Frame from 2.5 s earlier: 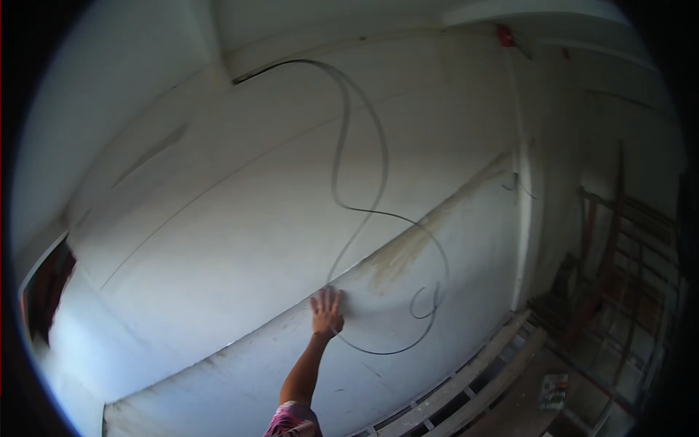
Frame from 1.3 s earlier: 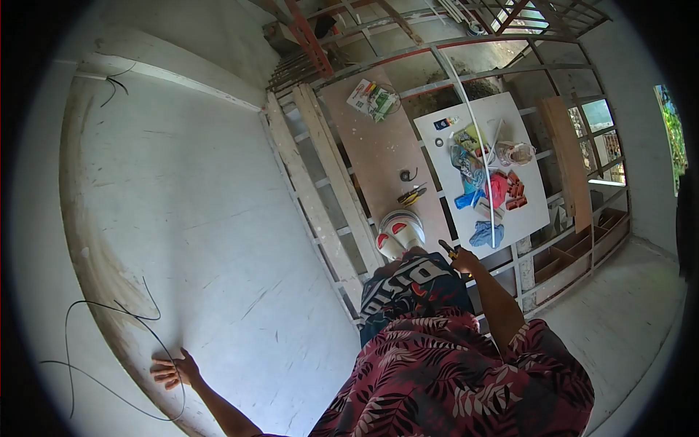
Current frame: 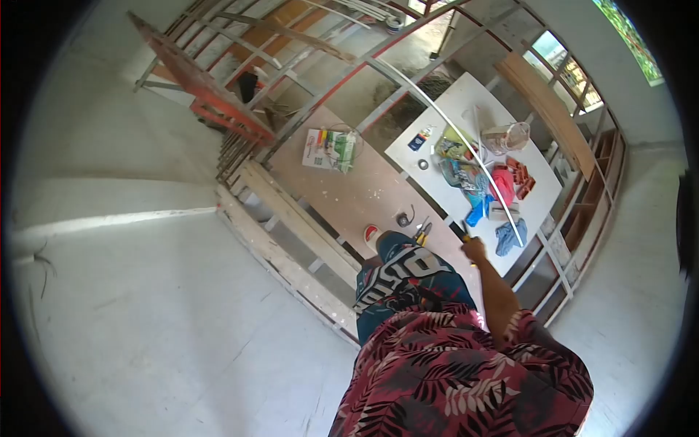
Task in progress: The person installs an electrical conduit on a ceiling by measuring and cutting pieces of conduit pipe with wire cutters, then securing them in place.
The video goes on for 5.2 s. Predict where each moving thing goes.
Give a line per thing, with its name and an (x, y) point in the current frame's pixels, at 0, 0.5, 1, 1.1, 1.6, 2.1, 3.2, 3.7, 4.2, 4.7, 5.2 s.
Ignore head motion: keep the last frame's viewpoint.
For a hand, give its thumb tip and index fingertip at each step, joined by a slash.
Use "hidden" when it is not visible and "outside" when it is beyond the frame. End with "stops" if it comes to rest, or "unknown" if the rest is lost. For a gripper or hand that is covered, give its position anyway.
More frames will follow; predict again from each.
yellow-handled wire cutters: hidden (426, 208) (442, 210) (439, 212) (441, 226) (447, 245) (441, 245) stops
long white plastic conduit: (463, 137) (463, 137) (463, 137) (463, 137) (463, 137) (468, 142) (459, 185) (416, 173) (411, 167) (437, 185) (406, 155)

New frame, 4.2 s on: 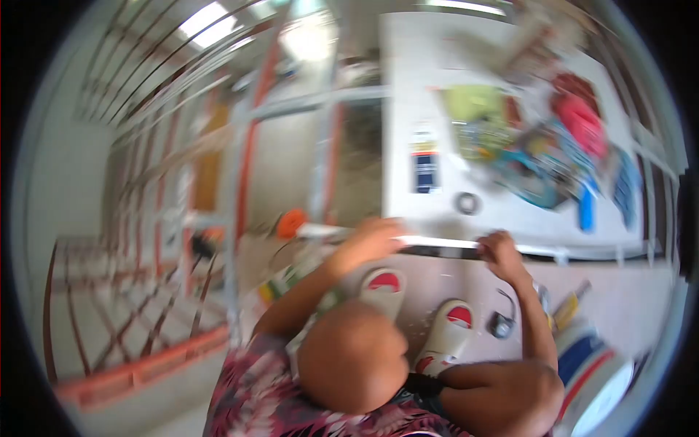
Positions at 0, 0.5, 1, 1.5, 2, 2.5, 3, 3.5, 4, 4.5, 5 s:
long white plastic conduit: (453, 243) (543, 249) (427, 231) (501, 233) (449, 227) (445, 237) (455, 246) (430, 241) (416, 236) (421, 235) (433, 231)
black tape measure with green blade: (501, 326) (501, 326) (501, 326) (501, 326) (501, 306) (331, 211) (370, 205) (386, 216) (364, 228) (371, 228) (390, 222)
left hand: (402, 246)/(405, 237) (345, 314)/(345, 313) (315, 221)/(314, 210) (304, 219)/(310, 209) (305, 217)/(314, 210) (331, 207)/(346, 199) (311, 211)/(316, 216) (283, 221)/(297, 206) (281, 218)/(289, 203) (281, 215)/(291, 203) (269, 213)/(276, 210)
right hand: (482, 254)/(481, 250) (468, 249)/(474, 240) (467, 241)/(469, 228) (530, 284)/(537, 275) (492, 320)/(499, 294) (328, 237)/(315, 185) (353, 233)/(357, 198) (356, 226)/(363, 219) (336, 238)/(349, 228) (354, 238)/(358, 229) (382, 239)/(380, 219)

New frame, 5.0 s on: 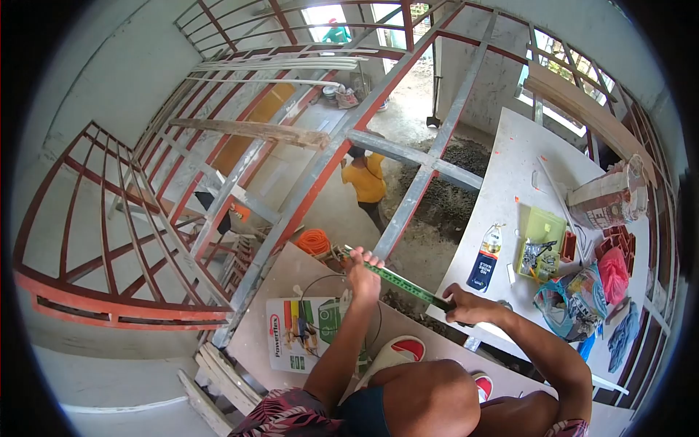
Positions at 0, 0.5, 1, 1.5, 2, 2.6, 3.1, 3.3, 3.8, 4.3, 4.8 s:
long white plastic conduit: (497, 332) (443, 323) (438, 315) (421, 312) (441, 319) (455, 325) (425, 313) (418, 308) (421, 309) (469, 330) (470, 329)
black tape measure with green blade: (454, 307) (499, 349) (488, 335) (466, 332) (502, 341) (493, 341) (492, 342) (489, 342) (497, 346) stops
left hand: (351, 248)/(361, 249) (266, 211)/(270, 209) (258, 221)/(268, 217) (370, 281)/(374, 287) (339, 265)/(343, 267) (336, 269)/(341, 270) (461, 334)/(463, 328) (465, 340)/(462, 338) (459, 345)/(460, 341) (465, 327)/(455, 327) (465, 327)/(455, 330)
right hand: (448, 320)/(447, 301) (489, 341)/(487, 340) (475, 334)/(477, 337) (451, 336)/(462, 340) (486, 338)/(490, 341) (483, 339)/(486, 340) (477, 339)/(489, 343) (474, 335)/(486, 342) (483, 345)/(493, 349) (492, 343)/(495, 343) (494, 342)/(498, 343)

